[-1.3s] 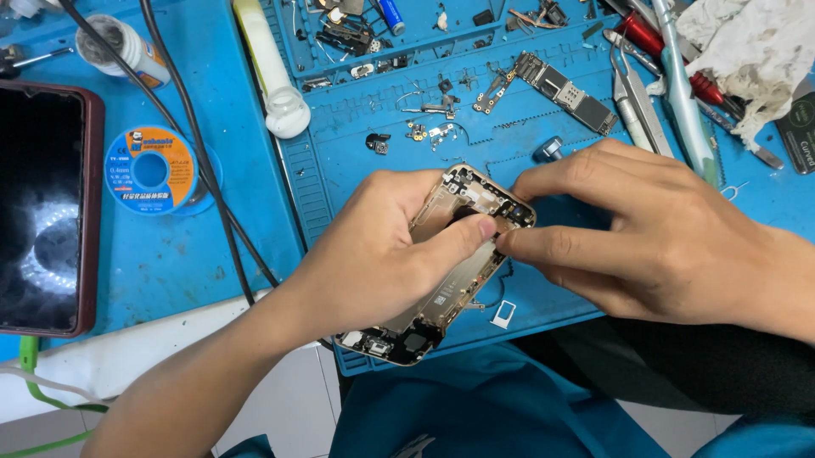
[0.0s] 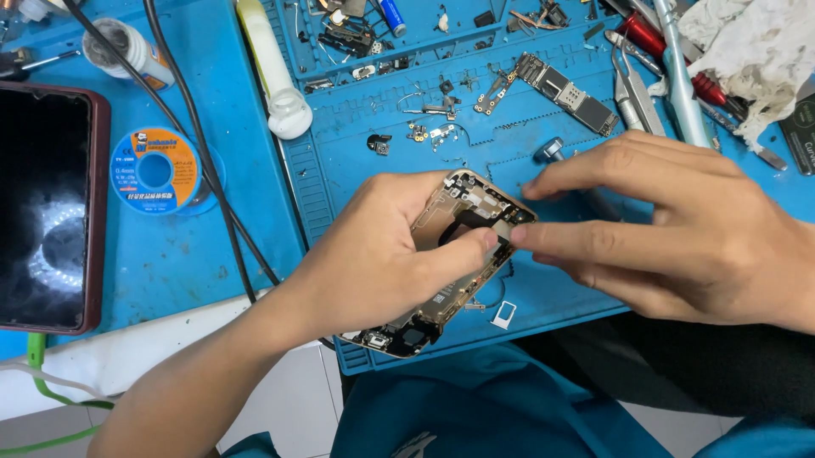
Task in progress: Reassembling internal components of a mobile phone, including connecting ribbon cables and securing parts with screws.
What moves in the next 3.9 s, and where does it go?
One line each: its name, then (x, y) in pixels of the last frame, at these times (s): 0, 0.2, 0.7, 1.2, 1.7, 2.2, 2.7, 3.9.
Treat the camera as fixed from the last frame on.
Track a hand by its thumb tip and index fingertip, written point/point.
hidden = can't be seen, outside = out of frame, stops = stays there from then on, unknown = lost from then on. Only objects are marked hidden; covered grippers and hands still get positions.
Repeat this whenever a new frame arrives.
gold phone housing: (437, 263) (436, 263) (430, 257) (432, 255) (372, 266) (375, 265) (387, 250) (390, 251)
left hand: (494, 234)/(439, 252) (492, 231)/(435, 248) (488, 229)/(434, 243) (495, 228)/(472, 246) (430, 250)/(372, 247) (435, 252)/(376, 241) (440, 240)/(424, 177) unknown
right hand: (563, 261)/(518, 234) (546, 251)/(511, 216) (533, 250)/(503, 210) (535, 249)/(505, 209) (568, 212)/(585, 187) (594, 220)/(576, 171) (603, 214)/(585, 118) (575, 245)/(538, 145)

